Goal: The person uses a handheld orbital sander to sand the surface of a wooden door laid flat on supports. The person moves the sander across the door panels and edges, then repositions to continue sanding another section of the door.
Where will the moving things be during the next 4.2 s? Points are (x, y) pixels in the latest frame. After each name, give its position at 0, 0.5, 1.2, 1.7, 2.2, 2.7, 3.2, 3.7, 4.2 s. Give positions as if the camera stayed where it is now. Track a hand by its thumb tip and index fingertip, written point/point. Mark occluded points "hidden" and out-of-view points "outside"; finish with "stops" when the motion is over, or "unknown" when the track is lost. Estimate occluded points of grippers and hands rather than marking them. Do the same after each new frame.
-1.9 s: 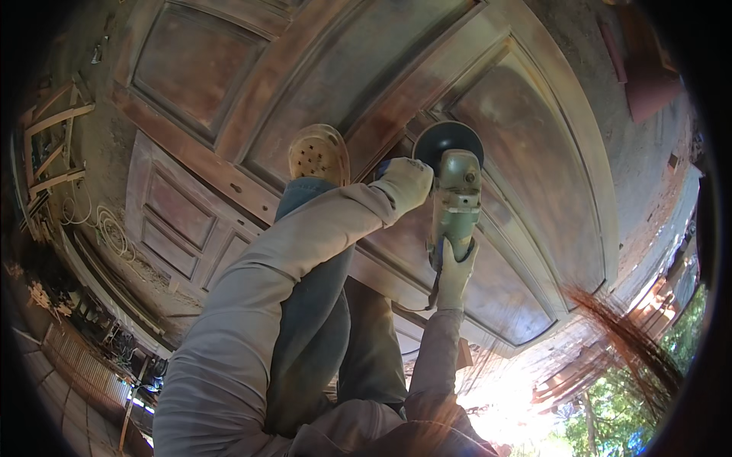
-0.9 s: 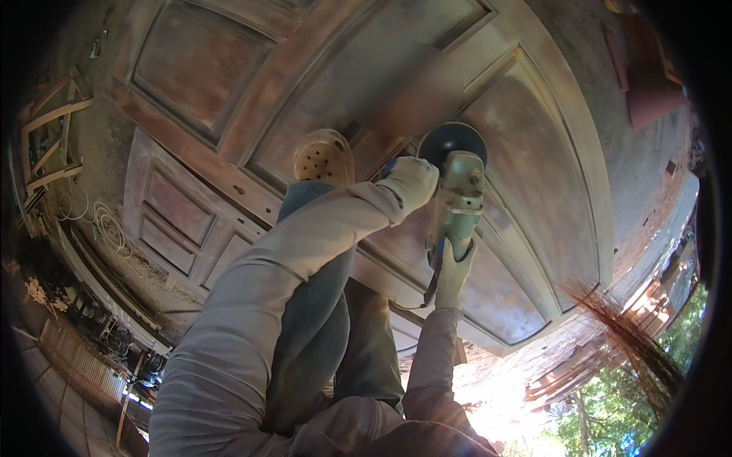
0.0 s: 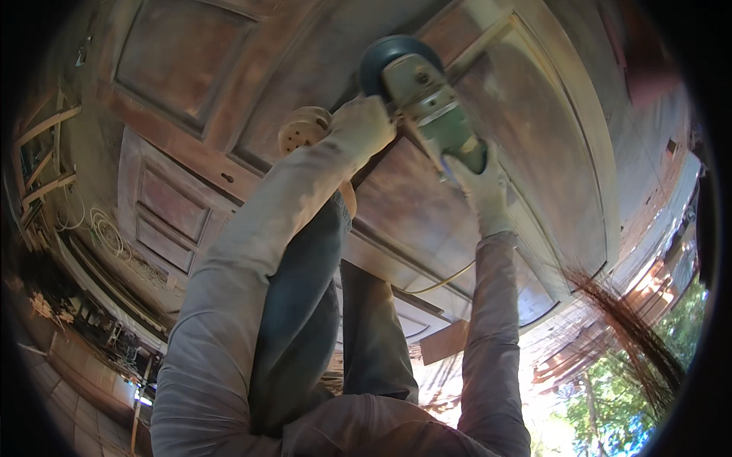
green handheld disc sander: (432, 105) (487, 197) (516, 239) (448, 164) (507, 235) (508, 231) (439, 150) (510, 243) (538, 280)
left hand: (389, 118)/(375, 116) (454, 190)/(448, 184) (499, 221)/(496, 218) (416, 155)/(402, 143) (486, 221)/(481, 218) (491, 212)/(488, 209) (408, 143)/(391, 132) (494, 231)/(486, 222) (534, 264)/(533, 260)
right hand: (447, 158)/(476, 139) (472, 243)/(490, 237) (497, 267)/(499, 265) (443, 221)/(466, 213) (490, 266)/(498, 263) (488, 263)/(493, 260) (438, 208)/(456, 202) (498, 274)/(502, 270) (523, 298)/(518, 295)

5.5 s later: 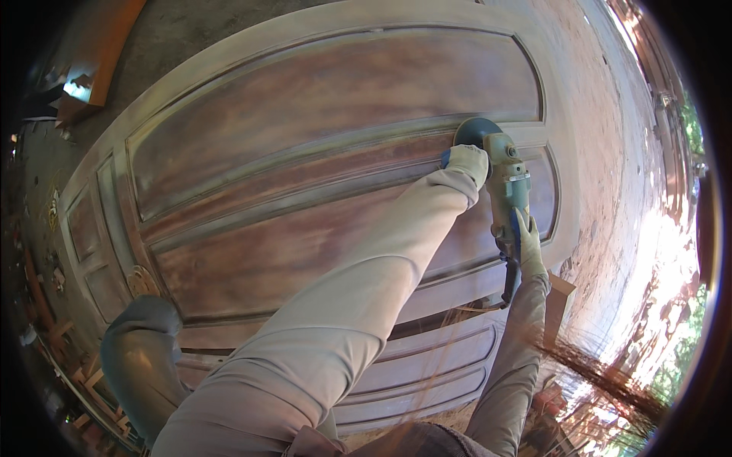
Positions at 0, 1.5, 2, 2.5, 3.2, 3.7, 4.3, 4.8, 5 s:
green handheld disc sander: (508, 171) (384, 193) (453, 171) (231, 207) (355, 179) (489, 166) (534, 169) (556, 182) (561, 170)
left hand: (475, 165)/(474, 166) (344, 203)/(340, 202) (415, 175)/(415, 175) (213, 225)/(214, 225) (323, 192)/(315, 190) (453, 165)/(448, 164) (513, 163)/(507, 163) (541, 172)/(537, 170) (541, 157)/(537, 154)
right hand: (513, 211)/(515, 211) (398, 238)/(423, 231) (467, 212)/(471, 215) (234, 250)/(273, 235) (372, 226)/(407, 218) (497, 205)/(504, 210) (540, 204)/(540, 212) (560, 213)/(553, 219) (565, 200)/(555, 206)

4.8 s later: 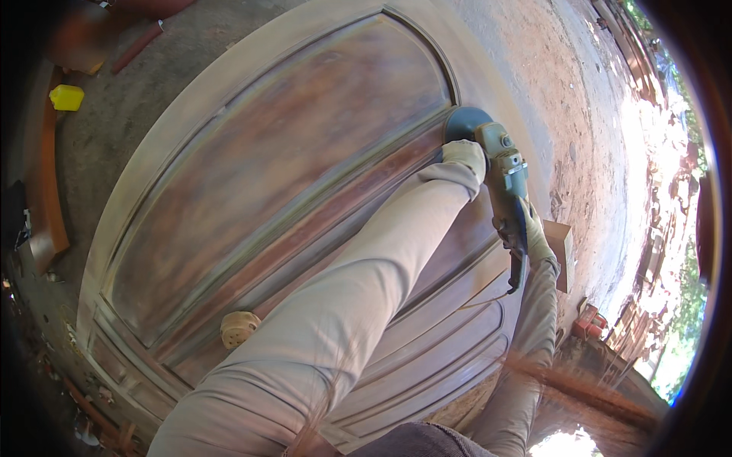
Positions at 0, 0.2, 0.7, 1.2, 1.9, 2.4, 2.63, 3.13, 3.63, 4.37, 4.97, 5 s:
green handheld disc sander: (503, 163) (504, 149) (394, 204) (423, 202) (349, 256) (454, 180) (384, 215) (324, 258) (309, 333) (150, 316) stops
left hand: (479, 164)/(474, 162) (474, 146)/(468, 143) (359, 217)/(350, 218) (387, 217)/(381, 218) (322, 277)/(312, 274) (412, 193)/(411, 192) (346, 239)/(341, 237) (292, 276)/(285, 271) (265, 346)/(258, 335) (159, 330)/(157, 328) (164, 334)/(164, 335) (163, 333)/(164, 335)
right hand: (517, 197)/(514, 199) (518, 184)/(511, 187) (414, 248)/(432, 238) (442, 245)/(458, 235) (373, 295)/(398, 272) (475, 220)/(478, 211) (411, 255)/(427, 239) (348, 302)/(370, 286) (350, 370)/(357, 333) (171, 340)/(171, 314) stops

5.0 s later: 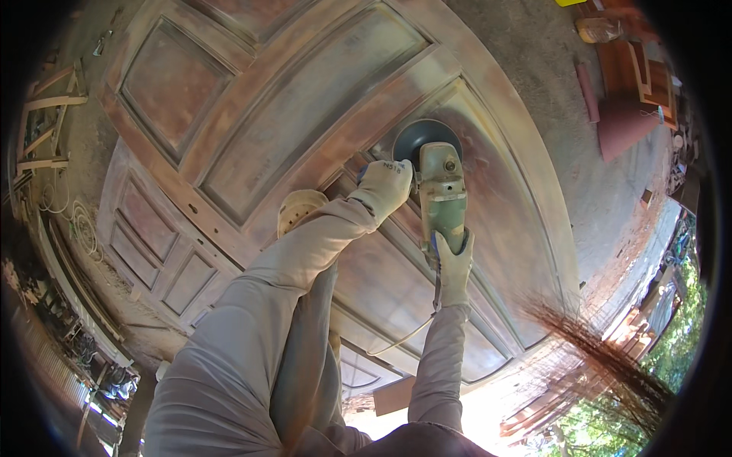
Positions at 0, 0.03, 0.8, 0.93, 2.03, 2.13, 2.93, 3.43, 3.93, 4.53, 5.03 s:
green handheld disc sander: (441, 187) (442, 188) (437, 185) (439, 188) (465, 224) (473, 233) (452, 185) (472, 205) (444, 177) (478, 214) (469, 163)
left hand: (404, 179)/(398, 177) (405, 179)/(399, 176) (398, 176)/(393, 172) (401, 177)/(396, 174) (434, 206)/(433, 204) (447, 213)/(447, 211) (413, 171)/(409, 170) (443, 185)/(441, 185) (403, 168)/(400, 167) (451, 190)/(449, 189) (436, 146)/(433, 146)
right hand: (436, 234)/(457, 226) (435, 234)/(457, 227) (430, 234)/(453, 226) (433, 234)/(455, 227) (449, 263)/(468, 260) (454, 267)/(470, 264) (442, 229)/(461, 225) (456, 245)/(472, 245) (438, 223)/(456, 218) (458, 250)/(472, 250) (456, 206)/(472, 208)

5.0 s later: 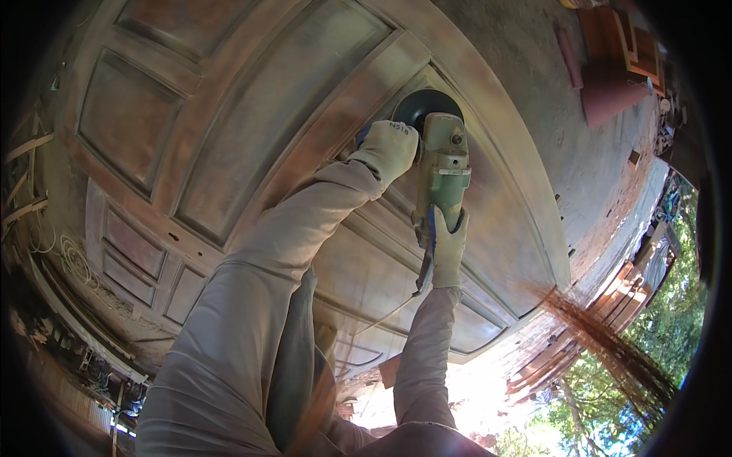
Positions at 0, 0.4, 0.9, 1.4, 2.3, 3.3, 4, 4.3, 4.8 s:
green handheld disc sander: (444, 161) (459, 184) (446, 158) (445, 149) (465, 214) (424, 184) (469, 212) (434, 154) (474, 217)
left hand: (406, 147)/(404, 147) (427, 164)/(423, 165) (410, 138)/(406, 138) (405, 131)/(402, 132) (444, 192)/(441, 193) (393, 174)/(388, 168) (448, 192)/(446, 190) (396, 142)/(391, 137) (456, 190)/(453, 190)
right hand: (433, 209)/(451, 205) (443, 225)/(455, 222) (432, 202)/(445, 203) (434, 197)/(448, 197) (446, 250)/(458, 248) (418, 236)/(439, 227) (453, 247)/(459, 246) (428, 206)/(443, 206) (458, 249)/(460, 249)

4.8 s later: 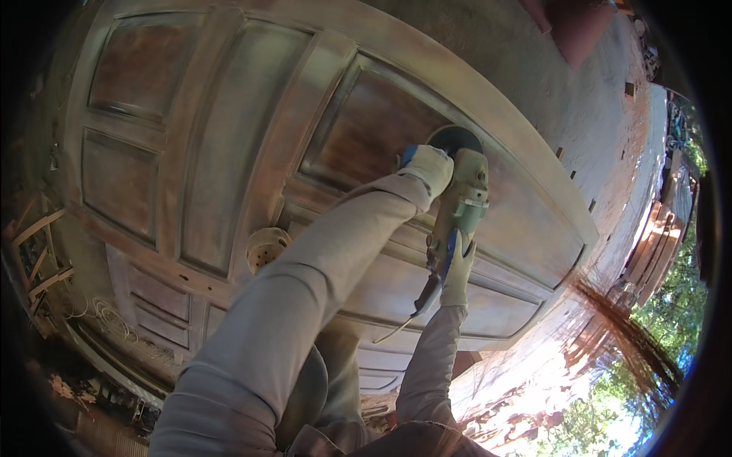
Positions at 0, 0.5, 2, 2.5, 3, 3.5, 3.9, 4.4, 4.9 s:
green handheld disc sander: (464, 193) (421, 152) (499, 221) (487, 202) (463, 195) (409, 143) (494, 205) (532, 244) (493, 221)
left hand: (436, 170)/(434, 171) (379, 142)/(375, 136) (483, 203)/(480, 201) (458, 190)/(454, 186) (430, 182)/(426, 180) (372, 147)/(358, 139) (469, 195)/(463, 190) (521, 230)/(519, 225) (469, 215)/(458, 210)
right hand: (455, 231)/(461, 231) (421, 200)/(438, 200) (487, 253)/(485, 255) (480, 241)/(486, 244) (452, 236)/(463, 236) (420, 196)/(439, 196) (489, 243)/(490, 244) (522, 271)/(513, 269) (495, 261)/(496, 255)

